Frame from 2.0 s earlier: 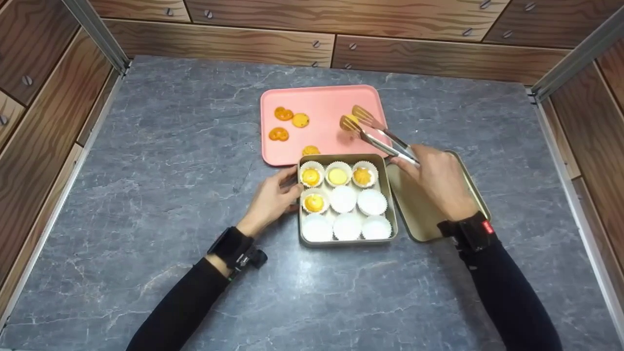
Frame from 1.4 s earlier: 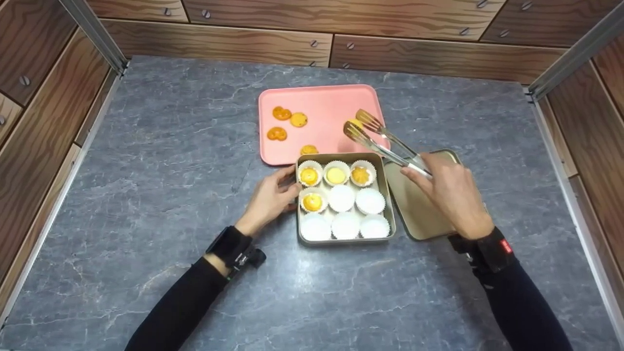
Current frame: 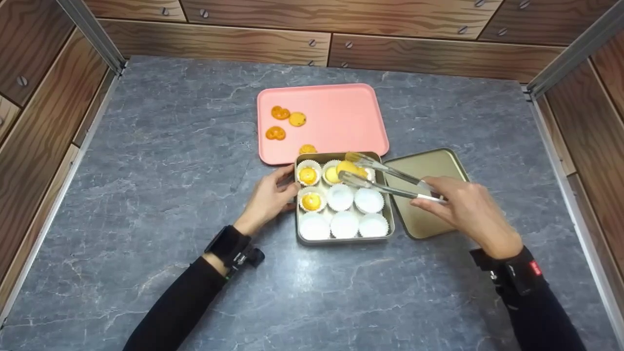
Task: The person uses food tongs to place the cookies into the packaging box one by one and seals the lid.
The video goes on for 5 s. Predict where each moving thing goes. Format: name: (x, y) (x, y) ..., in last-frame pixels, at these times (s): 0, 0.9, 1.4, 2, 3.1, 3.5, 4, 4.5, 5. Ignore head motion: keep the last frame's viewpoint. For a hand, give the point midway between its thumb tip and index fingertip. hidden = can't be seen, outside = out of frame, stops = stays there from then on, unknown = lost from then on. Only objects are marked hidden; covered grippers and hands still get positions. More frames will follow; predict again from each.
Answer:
metal food tongs: (395, 182) (391, 200) (388, 200) (390, 177) (335, 112) (320, 105) (316, 105) (317, 106) (323, 104)
plain round yellow cookie: (347, 170) (341, 194) (339, 198) (341, 191) stops
brown pretzel-shaped cookie: (280, 113) (280, 113) (280, 113) (280, 113) (280, 113) (280, 113) (280, 113) (282, 101) (286, 96)
right hand: (424, 200) (417, 212) (413, 211) (418, 194) (359, 132) (342, 123) (336, 123) (336, 123) (343, 121)

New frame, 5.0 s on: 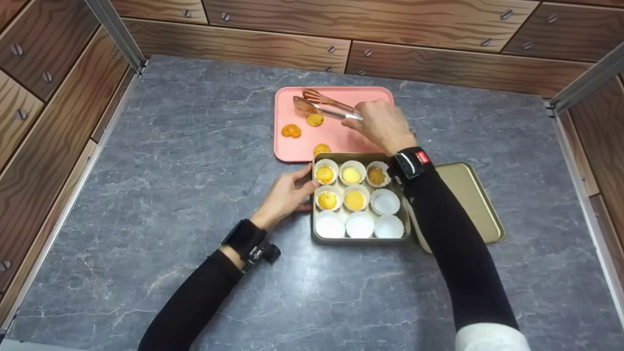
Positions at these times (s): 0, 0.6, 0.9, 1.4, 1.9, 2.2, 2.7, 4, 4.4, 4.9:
metal food tongs: (340, 111) (364, 117) (377, 129) (397, 151) (412, 169) (422, 178) (433, 188) (434, 212) (429, 214) (421, 191)
brown pretzel-shaped cookie: (305, 103) (327, 102) (339, 112) (356, 130) (368, 146) (375, 154) (386, 166) (387, 198) (382, 205) (382, 205)
right hand: (359, 130) (385, 139) (399, 153) (418, 174) (435, 190) (448, 204) (462, 214) (463, 230) (457, 229) (448, 210)

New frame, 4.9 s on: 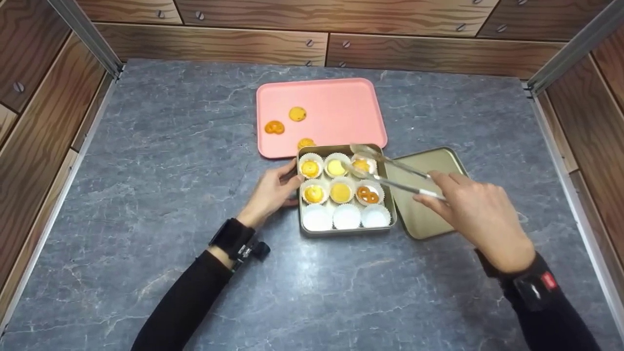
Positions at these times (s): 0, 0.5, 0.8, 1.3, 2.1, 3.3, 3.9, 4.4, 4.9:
metal food tongs: (404, 178) (380, 143) (363, 130) (352, 121) (341, 120) (345, 120) (356, 124) (365, 133) (372, 146)
round cookie with dark specks: (297, 114) (297, 114) (297, 114) (297, 114) (297, 114) (306, 112) (315, 113) (319, 119) (321, 132)
right hand: (430, 195) (404, 165) (388, 153) (375, 143) (359, 139) (365, 139) (380, 146) (388, 155) (396, 168)

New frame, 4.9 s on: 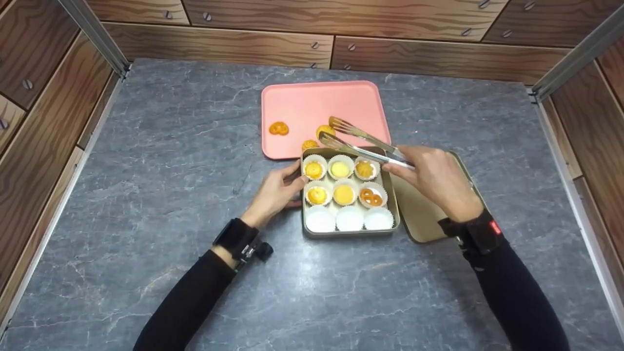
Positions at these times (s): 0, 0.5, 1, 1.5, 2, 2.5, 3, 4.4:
metal food tongs: (376, 148) (383, 168) (383, 184) (380, 198) (377, 210) (376, 211) (375, 208) (358, 133)
round cookie with dark specks: (326, 134) (329, 153) (324, 177) (321, 200) (317, 216) (317, 219) stops
right hand: (400, 171) (405, 185) (408, 199) (405, 209) (399, 217) (396, 217) (397, 215) (383, 152)

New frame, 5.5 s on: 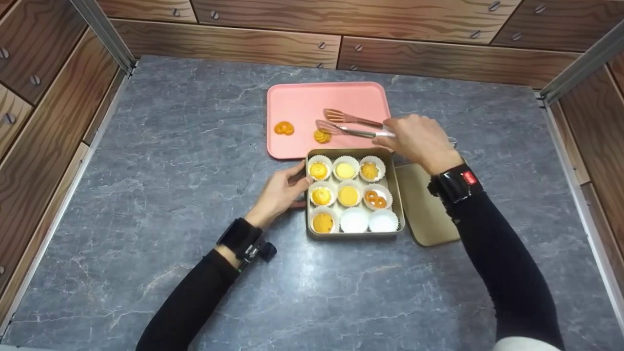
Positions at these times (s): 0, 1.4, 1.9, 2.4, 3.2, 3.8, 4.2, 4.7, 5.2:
metal food tongs: (366, 128) (366, 131) (364, 134) (370, 132) (387, 137) (398, 165) (402, 184) (409, 199) (412, 210)
golden swirl cookie: (322, 136) (325, 133) (326, 131) (331, 128) (342, 126) (345, 155) (348, 175) (355, 194) (357, 209)
right hand: (388, 147) (389, 150) (388, 152) (392, 151) (415, 161) (422, 186) (429, 203) (437, 213) (437, 221)

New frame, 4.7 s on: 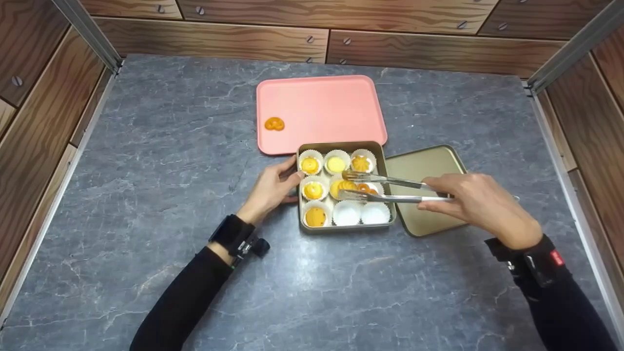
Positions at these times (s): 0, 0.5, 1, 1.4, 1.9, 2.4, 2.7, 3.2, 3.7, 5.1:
metal food tongs: (400, 190) (403, 201) (400, 208) (398, 207) (393, 195) (375, 149) (363, 137) (339, 126) (323, 124) (327, 124)
golden swirl cookie: (347, 187) (349, 202) (345, 213) stops
brown pretzel-shaped cookie: (274, 124) (274, 124) (274, 124) (274, 124) (274, 124) (274, 124) (274, 124) (274, 124) (274, 124) (291, 118)
right hand: (428, 204) (428, 211) (425, 217) (425, 218) (418, 204) (398, 166) (388, 154) (364, 141) (347, 138) (350, 141)

